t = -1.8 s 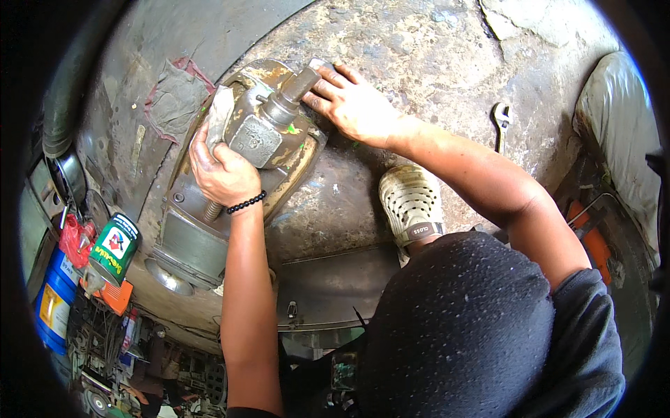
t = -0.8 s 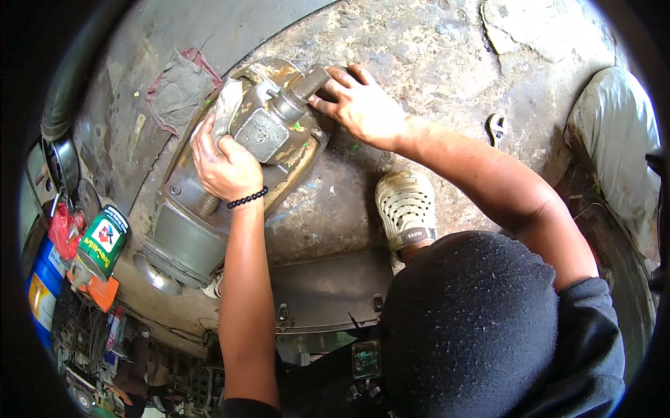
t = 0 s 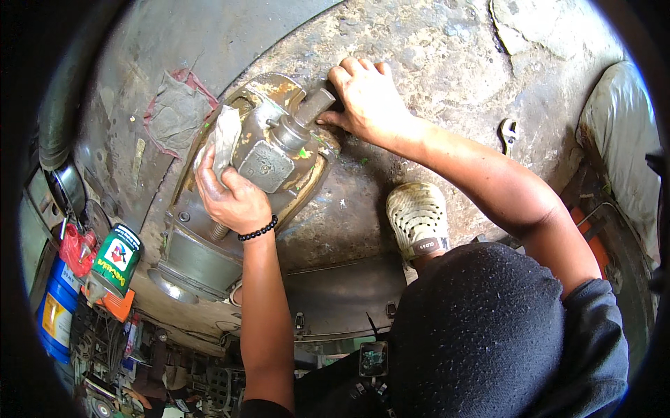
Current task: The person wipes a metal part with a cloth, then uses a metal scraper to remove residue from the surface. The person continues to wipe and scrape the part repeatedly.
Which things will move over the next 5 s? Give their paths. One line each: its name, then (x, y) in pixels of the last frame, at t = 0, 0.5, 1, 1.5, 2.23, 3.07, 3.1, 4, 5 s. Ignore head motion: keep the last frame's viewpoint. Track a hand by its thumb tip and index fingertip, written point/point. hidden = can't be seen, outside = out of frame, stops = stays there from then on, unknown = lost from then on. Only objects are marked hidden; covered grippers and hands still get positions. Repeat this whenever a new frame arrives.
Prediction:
flat sheet-metal scraper: (333, 102) (338, 86) (315, 96) (331, 92) (328, 92) (329, 98) (331, 97) (327, 101) (304, 81)
left hand: (223, 169)/(212, 148) (231, 169)/(220, 149) (232, 169)/(222, 148) stops
right hand: (327, 117)/(336, 77) (343, 89)/(334, 70) (317, 112)/(314, 82) (332, 97)/(334, 78) (320, 112)/(331, 84) (321, 118)/(331, 94) (322, 118)/(331, 95) (321, 116)/(338, 93) (310, 99)/(312, 70)

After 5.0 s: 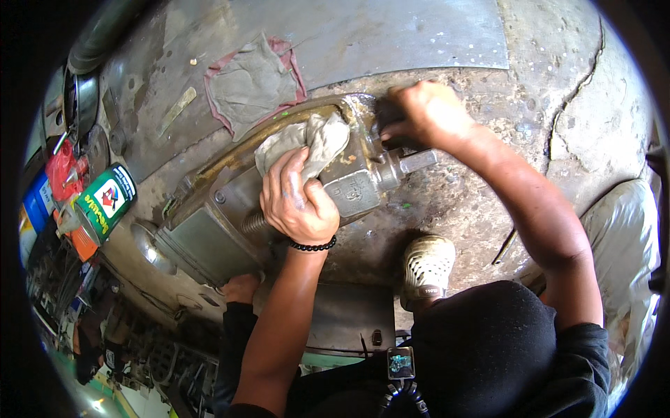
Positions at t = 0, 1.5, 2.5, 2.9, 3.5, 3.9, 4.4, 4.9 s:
flat sheet-metal scraper: (389, 115) (379, 120) (391, 121) (380, 121) (378, 120) (393, 120) (390, 119) (377, 121)
right hand: (389, 134)/(400, 107) (384, 137)/(394, 114) (390, 136)/(403, 116) (388, 133)/(399, 113) (380, 137)/(393, 114) (391, 131)/(404, 112) (391, 134)/(400, 114) (380, 139)/(387, 116)

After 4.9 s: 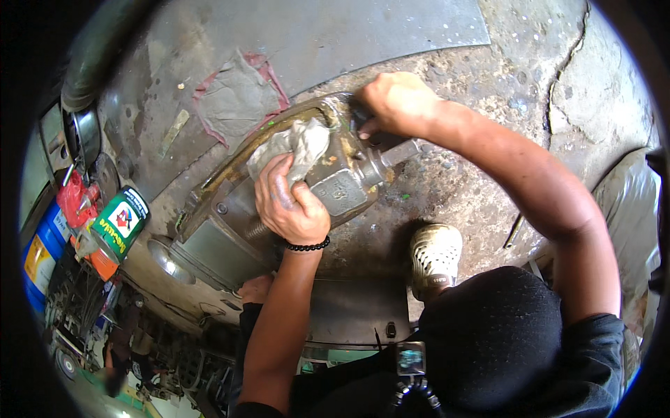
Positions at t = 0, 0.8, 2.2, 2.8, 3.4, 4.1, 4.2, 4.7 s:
flat sheet-metal scraper: (363, 116) (363, 115) (380, 127) (377, 131) stops
right hand: (368, 134)/(373, 109) (372, 135)/(374, 110) (364, 142)/(398, 133) (367, 145)/(394, 131) stops

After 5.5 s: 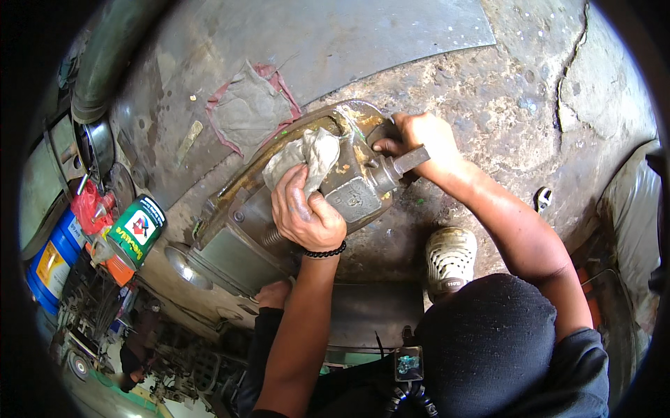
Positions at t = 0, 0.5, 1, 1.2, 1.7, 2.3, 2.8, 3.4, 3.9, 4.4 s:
flat sheet-metal scraper: (386, 136) (399, 148) (389, 135) (391, 143) (394, 144) (397, 128) (402, 150) (407, 143) (405, 139) (401, 143)
right hand: (380, 144)/(400, 135) (401, 159)/(408, 150) (379, 143)/(403, 139) (379, 149)/(404, 145) (378, 150)/(403, 144) (380, 145)/(407, 138) (391, 156)/(413, 152) (396, 151)/(414, 143) (411, 148)/(413, 140) (407, 150)/(409, 144)

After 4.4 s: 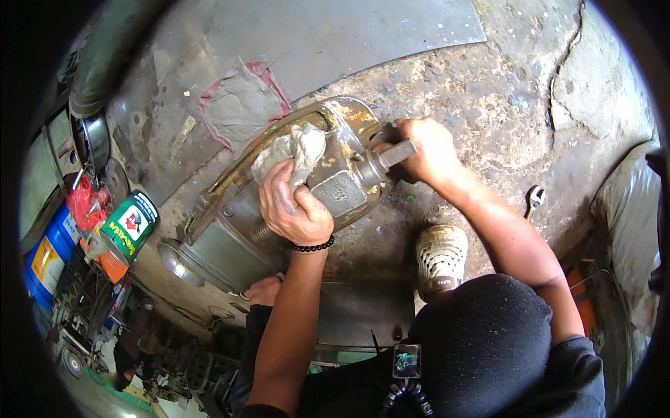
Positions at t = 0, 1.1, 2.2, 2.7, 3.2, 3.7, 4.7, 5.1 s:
flat sheet-metal scraper: (390, 140) (379, 133) (379, 119) (375, 126) (376, 125) (400, 146) (462, 114) (378, 27)
left hand: (294, 182)/(290, 165) (297, 180)/(293, 162) (296, 181)/(292, 162) (296, 182)/(291, 164) (296, 183)/(291, 164) (296, 183)/(292, 163) (299, 182)/(293, 165) (280, 177)/(268, 158)
right hand: (396, 147)/(399, 141) (369, 138)/(393, 122) (369, 130)/(391, 114) (370, 137)/(389, 124) (370, 147)/(393, 133) (393, 154)/(403, 145) (432, 105)/(455, 95) (399, 1)/outside

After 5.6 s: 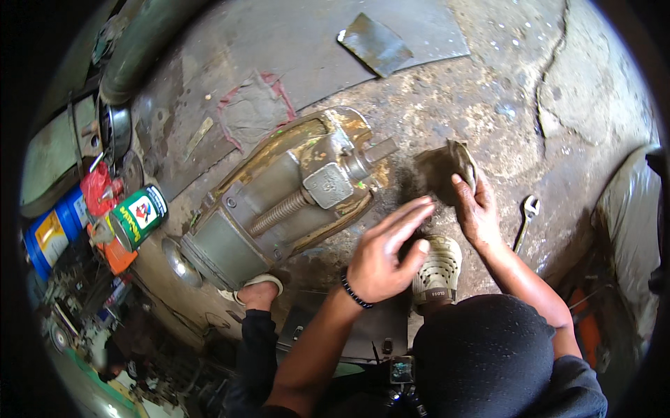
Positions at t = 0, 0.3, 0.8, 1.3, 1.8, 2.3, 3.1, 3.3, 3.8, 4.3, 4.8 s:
dirty white cloth: (448, 170) (390, 121) (377, 127) (476, 90) (415, 46) (381, 112) (405, 148) (386, 127) (404, 149) (401, 140) (390, 143)
left hand: (419, 243)/(429, 207) (280, 188)/(274, 173) (283, 178)/(276, 166) (287, 181)/(287, 169) (278, 170)/(272, 160) (279, 173)/(278, 164) (280, 173)/(280, 165) (282, 174)/(284, 166) stops
right hand: (450, 178)/(451, 152) (396, 161)/(382, 122) (392, 175)/(367, 156) (488, 109)/(477, 78) (423, 26)/(401, 10) (394, 156)/(376, 131) (420, 195)/(398, 165) (389, 185)/(366, 156) (421, 189)/(406, 168) (430, 176)/(407, 157) (410, 194)/(387, 176)

